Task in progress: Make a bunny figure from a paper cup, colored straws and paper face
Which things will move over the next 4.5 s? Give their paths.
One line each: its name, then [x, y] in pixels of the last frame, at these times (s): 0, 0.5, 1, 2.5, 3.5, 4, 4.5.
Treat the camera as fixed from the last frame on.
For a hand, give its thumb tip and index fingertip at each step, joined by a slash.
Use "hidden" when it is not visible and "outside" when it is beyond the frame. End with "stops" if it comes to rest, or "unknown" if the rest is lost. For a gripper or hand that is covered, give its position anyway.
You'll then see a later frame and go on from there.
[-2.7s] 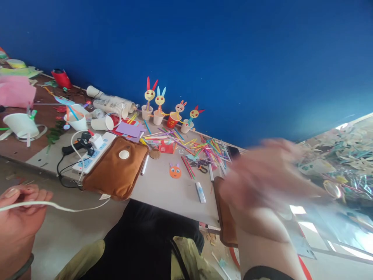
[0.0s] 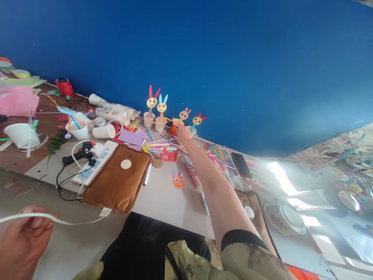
white paper cup: [105, 132] [105, 132] [105, 132] hidden [99, 110] [110, 163] [124, 237]
right hand: [178, 128]/[178, 125] [179, 129]/[177, 125] [179, 134]/[179, 127] [182, 213]/[179, 213] [181, 212]/[178, 212] [180, 212]/[177, 211] [180, 212]/[176, 209]

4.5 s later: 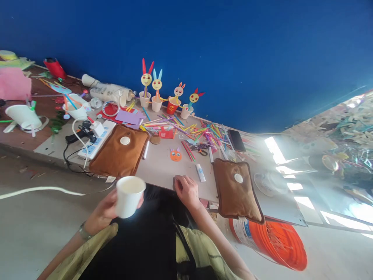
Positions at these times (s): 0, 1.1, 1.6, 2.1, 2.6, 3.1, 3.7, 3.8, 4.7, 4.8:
white paper cup: [129, 196] [171, 128] [174, 131] [186, 111] [182, 111] [171, 113] [167, 116] [169, 118] [161, 126] [162, 125]
white marker pen: [146, 149] [146, 149] [146, 149] [146, 149] [146, 149] [146, 149] [147, 149] [147, 148] [181, 135] [180, 135]
left hand: [123, 194]/[141, 187] [172, 123]/[171, 125] [173, 127]/[174, 127] [183, 106]/[185, 107] [181, 105]/[182, 109] [169, 106]/[171, 108] [164, 112]/[167, 111] [165, 113]/[168, 113] [162, 120]/[164, 120] [162, 120]/[164, 120]
right hand: [177, 180]/[174, 178] [165, 167]/[173, 159] [181, 170]/[181, 165] [189, 175]/[186, 173] [129, 181]/[130, 173] [127, 179]/[123, 170] [146, 162]/[147, 158] [144, 160]/[146, 156] [185, 143]/[182, 142] [183, 144]/[182, 143]

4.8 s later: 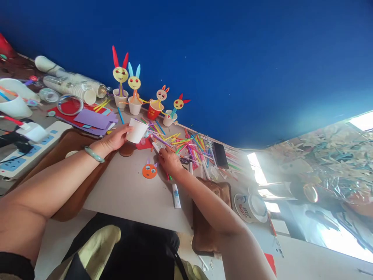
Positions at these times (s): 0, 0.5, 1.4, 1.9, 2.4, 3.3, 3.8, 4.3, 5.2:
white paper cup: [137, 131] [139, 122] [142, 126] [145, 134] [140, 166] [145, 161] [148, 154] [148, 137] [141, 122]
orange paper bunny face: [150, 170] [169, 163] [167, 163] [136, 175] [135, 171] stops
white marker pen: [155, 145] [154, 153] stops
white glue stick: [176, 195] [176, 195] [176, 195] [176, 195] [176, 195] [176, 195] [176, 195] [168, 188] [169, 197]
dark utility knife: [171, 163] [171, 163] [171, 163] [171, 163] [171, 163] [173, 160] [168, 170] [145, 176] [145, 176]
left hand: [133, 126]/[137, 126] [132, 117]/[136, 118] [135, 122]/[141, 122] [138, 129]/[146, 131] [141, 161]/[141, 164] [144, 159]/[145, 159] [145, 148]/[149, 146] [143, 135]/[148, 136] [138, 120]/[141, 116]
right hand: [160, 156]/[159, 154] [179, 170]/[181, 166] [170, 162]/[169, 154] [138, 189]/[138, 182] [184, 166]/[182, 161] [183, 160]/[181, 159] [176, 175]/[174, 175] [168, 184]/[171, 182] [171, 196]/[172, 190]

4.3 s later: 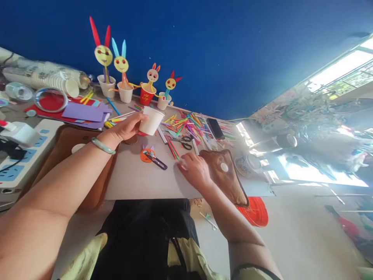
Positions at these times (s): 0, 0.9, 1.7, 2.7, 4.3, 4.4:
white paper cup: [151, 121] [140, 107] [144, 110] [157, 126] stops
white glue stick: [184, 163] [189, 168] [182, 133] [187, 132] stops
left hand: [149, 117]/[152, 119] [140, 103]/[139, 100] [152, 120]/[141, 104] [158, 138]/[154, 119] [141, 125]/[144, 122] [141, 129]/[145, 127]
right hand: [179, 163]/[181, 160] [187, 171]/[186, 166] [178, 138]/[180, 136] [180, 138]/[184, 138] stops

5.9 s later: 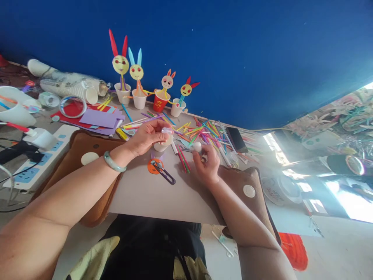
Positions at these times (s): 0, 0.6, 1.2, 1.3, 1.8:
white glue stick: [199, 149] [186, 154] [183, 155] [183, 156] [182, 159]
light purple straw piece: [167, 131] [176, 146] [169, 147] [169, 148] hidden
left hand: [172, 135]/[170, 127] [181, 149]/[176, 146] [181, 157]/[177, 150] [180, 158]/[177, 150] [182, 161]/[176, 157]
right hand: [194, 151]/[196, 148] [187, 159]/[184, 149] [184, 160]/[182, 151] [183, 161]/[182, 152] [182, 163]/[181, 155]

